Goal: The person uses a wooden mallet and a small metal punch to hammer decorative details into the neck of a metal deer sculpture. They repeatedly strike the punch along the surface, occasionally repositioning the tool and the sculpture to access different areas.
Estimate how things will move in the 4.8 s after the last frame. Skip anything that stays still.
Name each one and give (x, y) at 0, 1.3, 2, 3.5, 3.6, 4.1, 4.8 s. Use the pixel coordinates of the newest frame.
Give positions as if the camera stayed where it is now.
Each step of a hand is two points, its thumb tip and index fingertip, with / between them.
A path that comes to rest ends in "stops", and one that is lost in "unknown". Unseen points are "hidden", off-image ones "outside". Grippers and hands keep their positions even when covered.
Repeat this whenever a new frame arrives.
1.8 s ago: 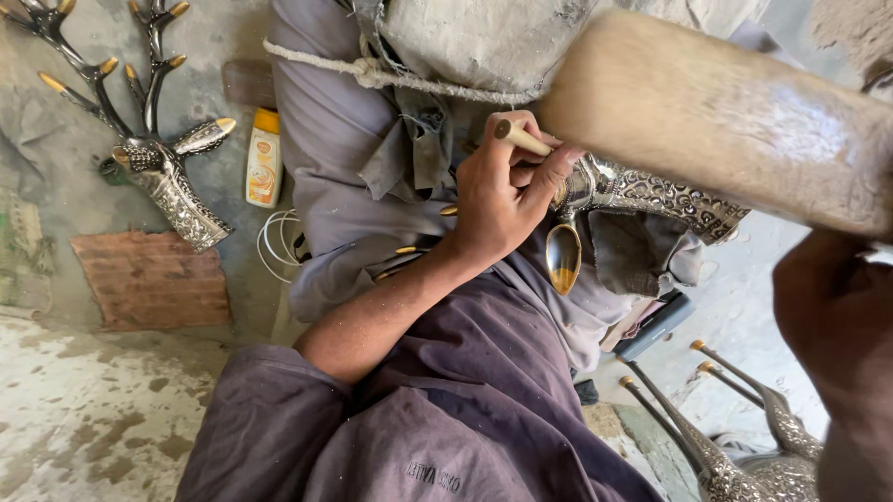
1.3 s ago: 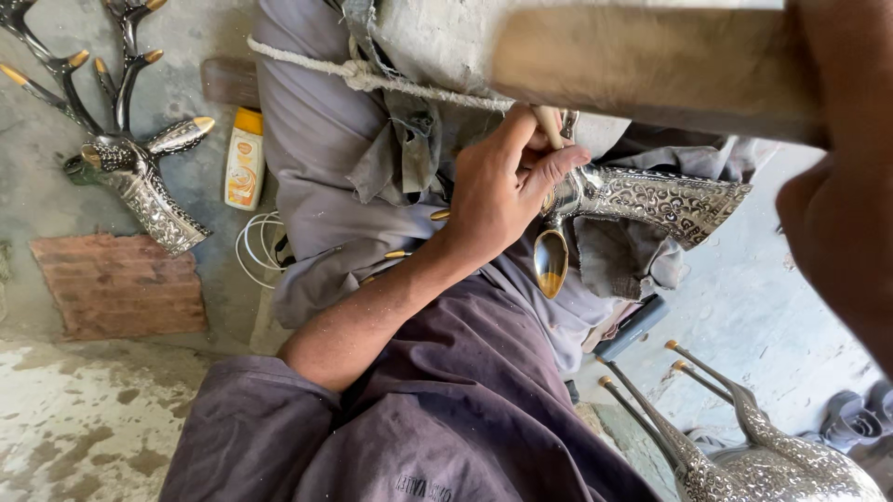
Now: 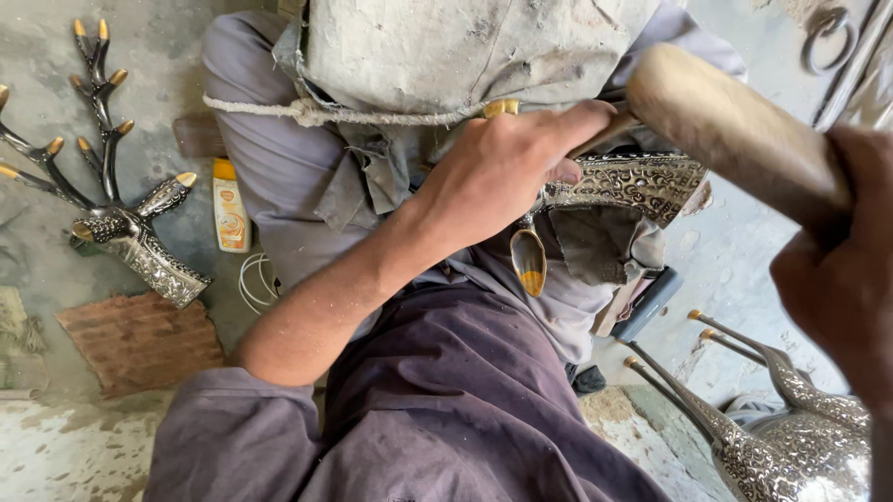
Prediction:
wooden mallet: (746, 137) (492, 163) (519, 138) (774, 247) (870, 245) (820, 31) (472, 187)
small metal punch: (603, 132) hidden hidden (672, 188) (531, 90) (525, 126) hidden
left hand: (577, 141)/(602, 107) (518, 176)/(504, 175) (533, 167)/(516, 158) (626, 146)/(657, 142) (572, 122)/(568, 94) (556, 151)/(533, 134) (537, 187)/(526, 180)
right hand: (823, 211)/(831, 137) (578, 149)/(572, 79) (602, 111)/(594, 43) (767, 274)/(801, 260) (781, 287)/(865, 252) (819, 147)/(838, 124) (594, 177)/(600, 107)

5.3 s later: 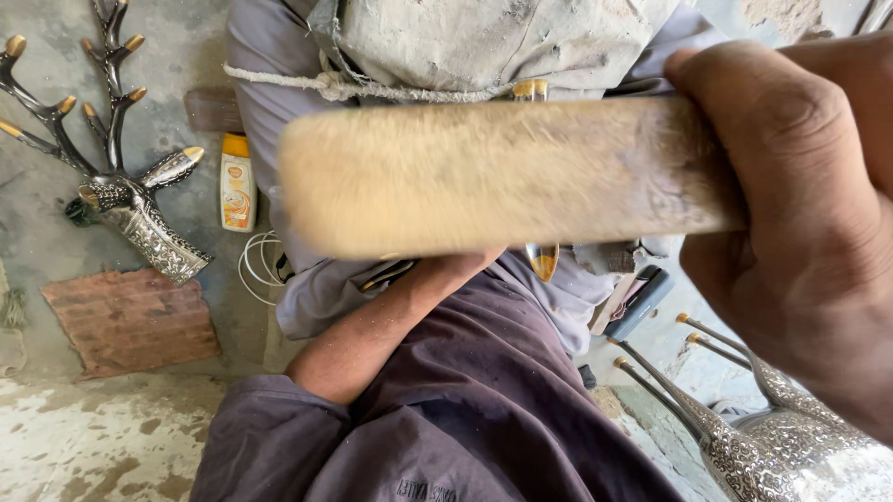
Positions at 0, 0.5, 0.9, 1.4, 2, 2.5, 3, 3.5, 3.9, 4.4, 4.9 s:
wooden mallet: (516, 174) (634, 111) (721, 122) (773, 135) (709, 240) (792, 126) (607, 79) (587, 144) (640, 153) (815, 110) (798, 215)
small metal punch: hidden hidden (584, 123) (602, 152) (660, 205) (540, 123) (529, 134) (548, 139) (563, 142) (582, 147) (652, 182)
engraved metal deer head: (541, 254) (541, 254) (541, 254) (541, 254) (541, 254) (541, 254) (541, 254) (541, 254) (541, 254) (674, 150) (707, 150)
left hand: (527, 190)/(519, 175) (564, 172)/(552, 155) (594, 172)/(572, 138) (600, 183)/(601, 150) (622, 170)/(639, 170) (566, 150)/(542, 135) (556, 155)/(534, 148) (530, 173)/(520, 174) (540, 184)/(538, 171) (592, 179)/(596, 136) (614, 173)/(644, 159)
right hand: (708, 156)/(677, 68) (758, 142)/(756, 101) (797, 185)/(809, 158) (795, 235)/(808, 220) (709, 285)/(732, 261) (795, 221)/(823, 179) (770, 126)/(777, 79) (788, 177)/(774, 96) (796, 168)/(827, 92) (849, 181)/(869, 130) (723, 244)/(752, 226)

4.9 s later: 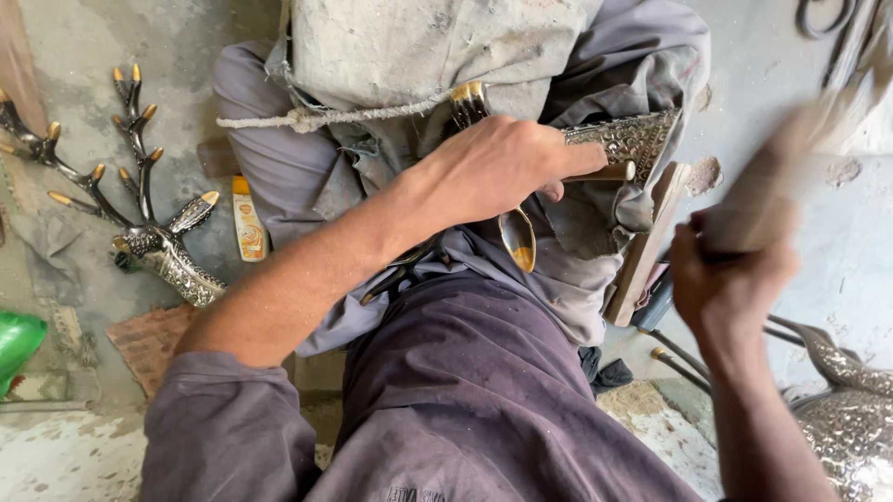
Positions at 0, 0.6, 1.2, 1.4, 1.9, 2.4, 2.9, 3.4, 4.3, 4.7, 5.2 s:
wooden mallet: (765, 184) (718, 238) (750, 208) (793, 210) (645, 231) (729, 197) (639, 182) (686, 163) (653, 159) (712, 134) (740, 71)
small metal punch: (603, 173) (624, 150) (563, 181) (584, 177) (598, 201) (555, 157) (539, 152) (524, 148) (532, 168) (504, 136) (525, 140)
engraved metal deer head: (603, 141) (627, 146) (603, 155) (614, 149) (595, 149) (599, 147) (560, 142) (569, 153) (552, 178) (553, 170) (556, 167)
left hand: (567, 169)/(590, 152) (581, 170)/(597, 154) (553, 201)/(567, 162) (561, 200)/(580, 167) (559, 189)/(580, 182) (546, 191)/(562, 143) (539, 204)/(569, 158) (528, 178)/(529, 142) (532, 195)/(545, 134) (517, 171)/(505, 150) (530, 175)/(528, 130)
right hand: (696, 224)/(719, 201) (644, 276)/(670, 264) (698, 227)/(735, 214) (703, 228)/(739, 219) (633, 246)/(654, 241) (676, 234)/(718, 222) (723, 182)/(734, 180) (741, 192)/(759, 158) (740, 194)/(733, 157) (756, 181)/(754, 137) (774, 145)/(773, 74)

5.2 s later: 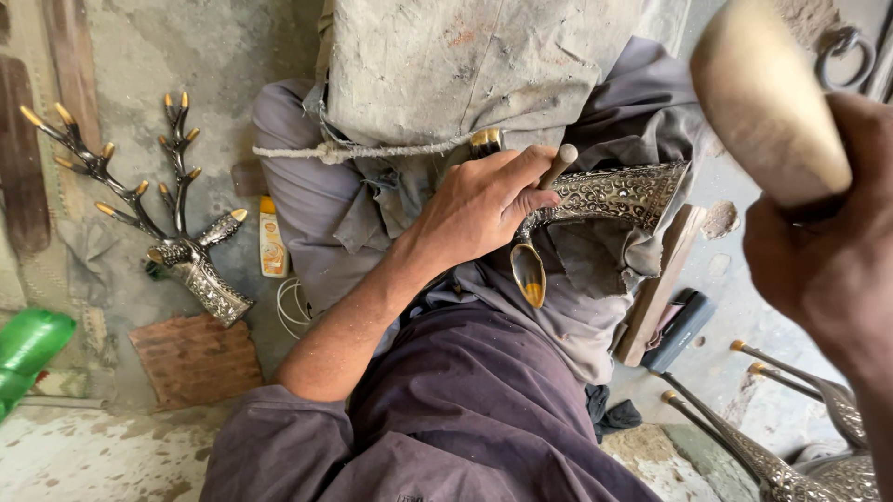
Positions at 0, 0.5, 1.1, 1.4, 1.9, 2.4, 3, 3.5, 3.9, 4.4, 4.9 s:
wooden mallet: (772, 112) (697, 133) (839, 77) (780, 77) (732, 105) (837, 53) (688, 68) (753, 80) (710, 68) (675, 77) (633, 86)
small metal punch: (557, 167) (563, 155) (567, 138) (564, 141) (501, 101) (545, 133) (543, 135) (482, 128) (512, 139) stops
left hand: (560, 200)/(560, 158) (564, 191)/(563, 145) (563, 179)/(565, 125) (562, 181)/(566, 127) (537, 149)/(520, 116) (551, 172)/(539, 133) (547, 173)/(533, 133) (519, 158)/(505, 132) (527, 171)/(511, 136) stops
right hand: (805, 184)/(804, 116) (801, 175)/(813, 114) (791, 175)/(817, 115) (786, 173)/(788, 138) (788, 167)/(801, 94) (787, 142)/(781, 59) (792, 141)/(767, 50) (785, 181)/(783, 116) (745, 158)/(739, 98) (735, 152)/(729, 94) (719, 154)/(711, 101)

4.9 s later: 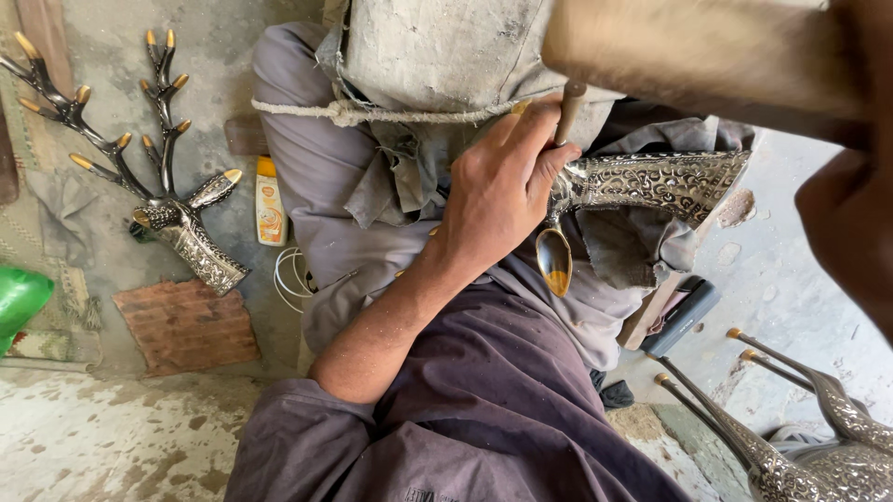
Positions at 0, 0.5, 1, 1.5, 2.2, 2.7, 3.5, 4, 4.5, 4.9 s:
wooden mallet: (712, 63) (733, 76) (826, 44) (702, 97) (681, 53) (630, 72) (660, 83) (675, 54) (731, 84) (681, 78)
small metal punch: (568, 113) (565, 119) (555, 123) (560, 120) (511, 129) (526, 122) (541, 117) (551, 114) (504, 126) (508, 127)
left hand: (576, 147)/(565, 102) (571, 146)/(563, 114) (566, 153)/(553, 119) (561, 146)/(551, 115) (542, 147)/(525, 139) (549, 138)/(532, 126) (559, 130)/(539, 117) (572, 127)/(556, 102) (539, 138)/(525, 100) (538, 144)/(515, 126)
right hand: (796, 145)/(803, 87) (785, 165)/(791, 116) (769, 170)/(775, 125) (762, 166)/(767, 124) (769, 97)/(758, 52) (810, 80)/(795, 23) (862, 107)/(844, 49) (890, 120)/outside outside (877, 132)/(851, 17)

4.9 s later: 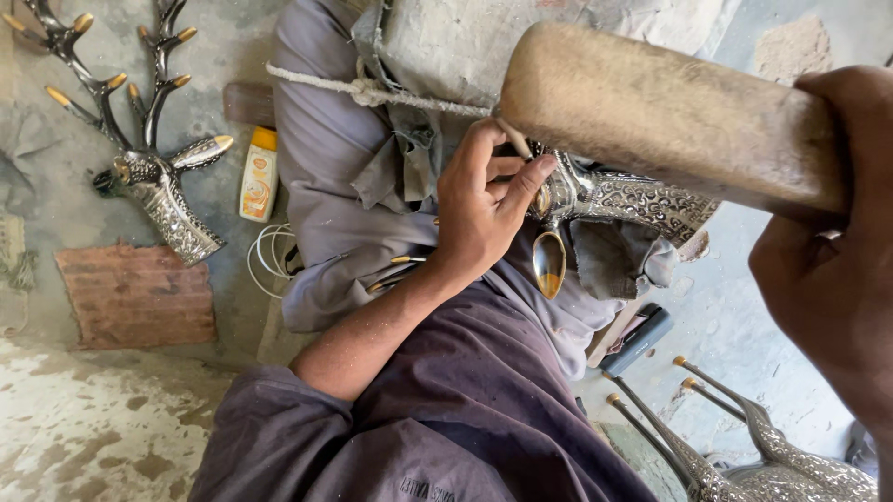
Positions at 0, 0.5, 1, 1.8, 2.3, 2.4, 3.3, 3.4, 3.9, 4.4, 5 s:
wooden mallet: (677, 121) (713, 120) (635, 93) (599, 115) (583, 88) (591, 110) (568, 126) (582, 113) (583, 119) (612, 120) (588, 114)
small metal punch: (518, 141) (511, 143) (516, 148) (524, 146) (529, 145) hidden hidden hidden hidden (537, 156) hidden
left hand: (542, 160)/(524, 142) (540, 153)/(523, 118) (543, 158)/(530, 136) (546, 162)/(539, 144) (547, 156)/(539, 143) (544, 159)/(537, 142) (534, 159)/(529, 149) (540, 166)/(534, 151) (550, 164)/(541, 153) (556, 161)/(552, 148) (559, 161)/(555, 152)
right hand: (815, 186)/(808, 95) (806, 176)/(809, 98) (799, 117)/(778, 64) (750, 101)/(749, 73) (746, 119)/(757, 90) (749, 121)/(762, 92) (752, 127)/(754, 73) (763, 124)/(763, 70) (739, 121)/(723, 75) (741, 131)/(760, 96) (748, 140)/(781, 109)

